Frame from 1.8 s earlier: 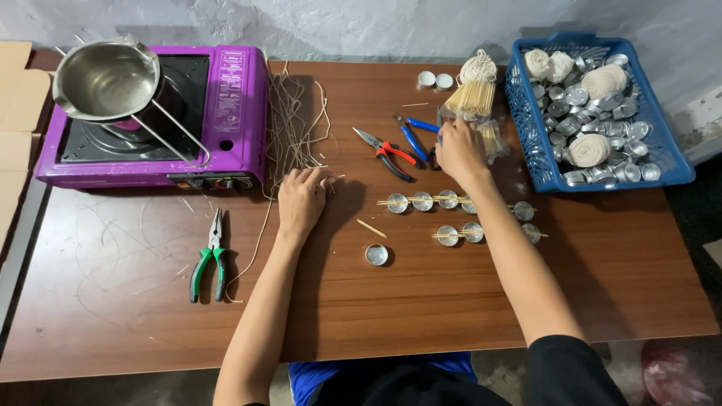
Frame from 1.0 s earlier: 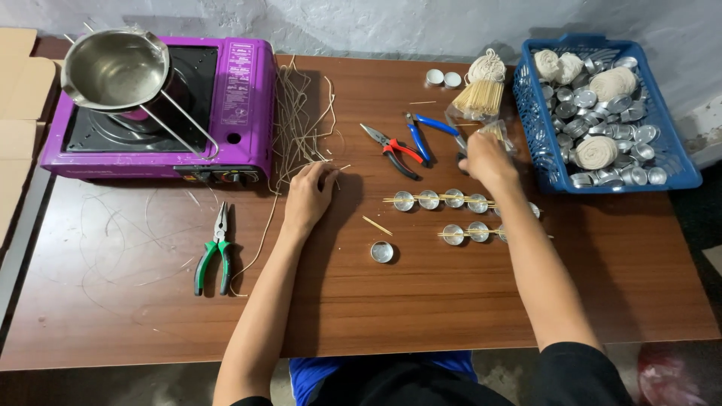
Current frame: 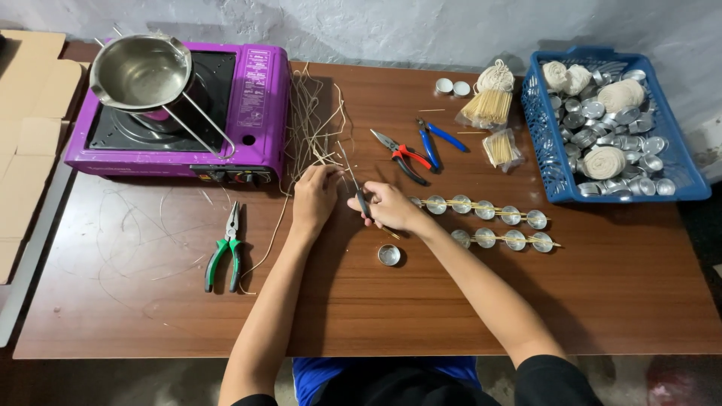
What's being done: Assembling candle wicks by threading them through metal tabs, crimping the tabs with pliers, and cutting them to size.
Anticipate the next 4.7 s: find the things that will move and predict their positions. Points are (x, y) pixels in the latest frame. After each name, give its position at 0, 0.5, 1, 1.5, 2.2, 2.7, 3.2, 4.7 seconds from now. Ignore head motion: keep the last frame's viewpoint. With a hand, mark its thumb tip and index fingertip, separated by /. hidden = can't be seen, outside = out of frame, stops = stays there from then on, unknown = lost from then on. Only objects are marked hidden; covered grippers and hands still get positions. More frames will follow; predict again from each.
black-handled scissors: (359, 195) (355, 193) (355, 192) (351, 194) (351, 193) (351, 194) (373, 177) (461, 137)
right hand: (350, 206)/(358, 204) (351, 212)/(352, 209) (350, 210)/(357, 213) (350, 214)/(357, 216) (353, 213)/(359, 217) (353, 212)/(360, 217) (381, 202)/(384, 202) (470, 159)/(477, 144)

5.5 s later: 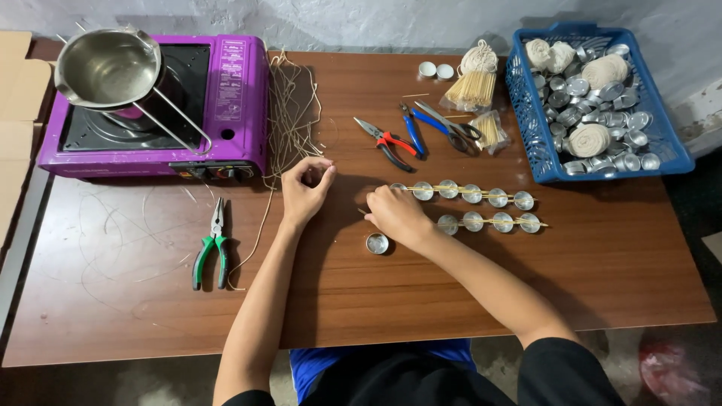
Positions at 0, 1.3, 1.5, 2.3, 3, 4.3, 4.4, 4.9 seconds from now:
aluminium tealight cup: (377, 242) (413, 204) (482, 144) (567, 104) hidden hidden hidden hidden
right hand: (369, 219)/(378, 211) (408, 220)/(399, 194) (477, 164)/(482, 140) (555, 109)/(565, 103) (548, 94)/(560, 84) (576, 105)/(566, 102) (563, 99)/(563, 95) (566, 98)/(565, 94)

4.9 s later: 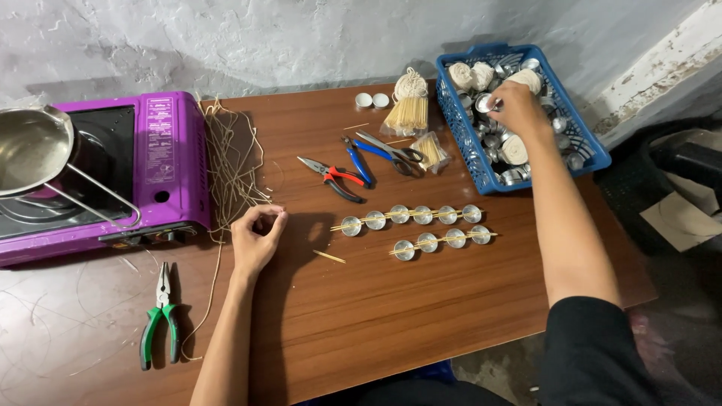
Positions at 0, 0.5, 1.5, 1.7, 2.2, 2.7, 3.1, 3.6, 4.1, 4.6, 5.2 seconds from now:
aluminium tealight cup: hidden hidden hidden hidden hidden hidden (558, 109) (571, 115) (363, 285) (330, 334) (330, 334)
short wick piece: (282, 210) (281, 210) (281, 211) (283, 211) (331, 209) (409, 165) (425, 160) (390, 166) (305, 212) (287, 218) (291, 221)
left hand: (286, 216)/(281, 211) (286, 216)/(281, 211) (286, 216)/(282, 212) (287, 216)/(284, 212) (334, 212)/(324, 214) (409, 170)/(404, 171) (428, 165)/(424, 162) (390, 171)/(389, 167) (304, 218)/(303, 212) (286, 225)/(286, 216) (293, 229)/(293, 220)
right hand: (492, 113)/(491, 109) (486, 120)/(493, 100) (502, 122)/(504, 109) (504, 118)/(510, 101) (498, 119)/(494, 111) (506, 113)/(501, 104) (534, 118)/(526, 114) (547, 99)/(533, 96) (353, 283)/(351, 252) (327, 267)/(327, 256) (334, 261)/(334, 257)

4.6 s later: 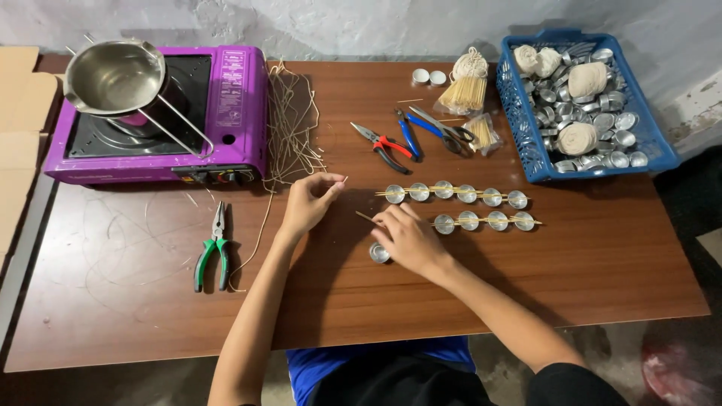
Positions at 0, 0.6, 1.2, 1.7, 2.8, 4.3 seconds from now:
wooden wick-holder stick: (369, 219) (370, 223) (405, 202) (402, 207) (393, 212) (393, 215)
short wick piece: (344, 179) (347, 183) (382, 201) (381, 205) (382, 212) (386, 215)
left hand: (342, 186)/(342, 178) (348, 191)/(349, 182) (385, 205)/(381, 198) (385, 207)/(381, 199) (378, 213)/(382, 205) (388, 217)/(385, 211)
right hand: (374, 232)/(375, 222) (380, 229)/(381, 224) (395, 205)/(400, 199) (396, 209)/(403, 206) (385, 216)/(387, 209) (390, 216)/(387, 213)

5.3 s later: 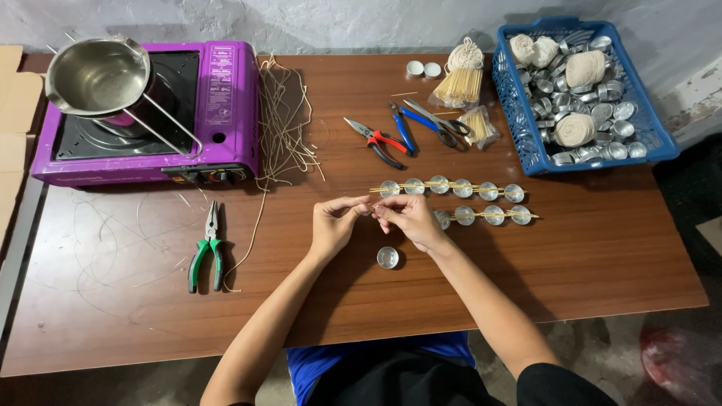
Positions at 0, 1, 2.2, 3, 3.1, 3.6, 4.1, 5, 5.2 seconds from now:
wooden wick-holder stick: (378, 205) (378, 199) (374, 201) (372, 207) (373, 203) (390, 230) (391, 255) stops
short wick piece: (371, 204) (371, 199) (368, 203) (370, 208) (371, 204) (389, 230) (390, 255) stops
left hand: (371, 206)/(371, 199) (370, 204)/(371, 199) (354, 200)/(363, 207) (356, 200)/(365, 209) (360, 200)/(368, 207) (379, 235)/(366, 233) (379, 262)/(376, 257) (374, 261)/(372, 250) (373, 261)/(371, 249)
right hand: (375, 208)/(372, 207) (372, 200)/(367, 202) (373, 210)/(369, 191) (371, 207)/(365, 210) (377, 206)/(369, 198) (400, 232)/(394, 230) (404, 258)/(400, 257) (401, 260)/(398, 255) (404, 262)/(402, 251)

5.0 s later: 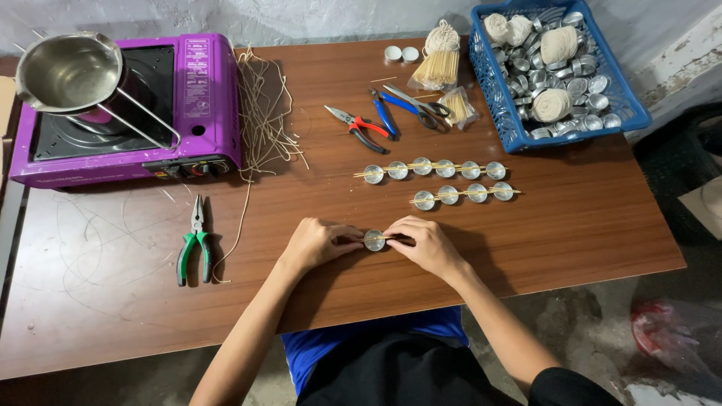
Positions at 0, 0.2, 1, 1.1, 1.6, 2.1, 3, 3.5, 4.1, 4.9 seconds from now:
aluminium tealight cup: (375, 240) (375, 240) (378, 235) (382, 226) (397, 199) (399, 200) (401, 200) (408, 203) stops
wooden wick-holder stick: (377, 238) (377, 237) (376, 235) (380, 225) (396, 198) (398, 199) (400, 200) (407, 201) stops
short wick piece: (375, 238) (374, 238) (378, 234) (383, 224) (397, 198) (399, 199) (401, 199) (408, 202) stops
aluminium tealight cup: hidden hidden hidden hidden hidden hidden hidden hidden (627, 105) (599, 67)
left hand: (361, 245)/(359, 235) (360, 245)/(358, 234) (353, 259)/(349, 229) (353, 261)/(349, 230) (355, 261)/(350, 232) (356, 259)/(351, 232) (356, 258)/(352, 230) (357, 258)/(354, 229) (387, 187)/(383, 188) (455, 123)/(458, 116)
right hand: (387, 241)/(383, 237) (390, 244)/(387, 233) (376, 249)/(378, 226) (381, 240)/(382, 217) (397, 213)/(397, 190) (399, 215)/(400, 191) (401, 215)/(403, 191) (403, 219)/(408, 179) (616, 101)/(626, 93) (589, 80)/(601, 60)

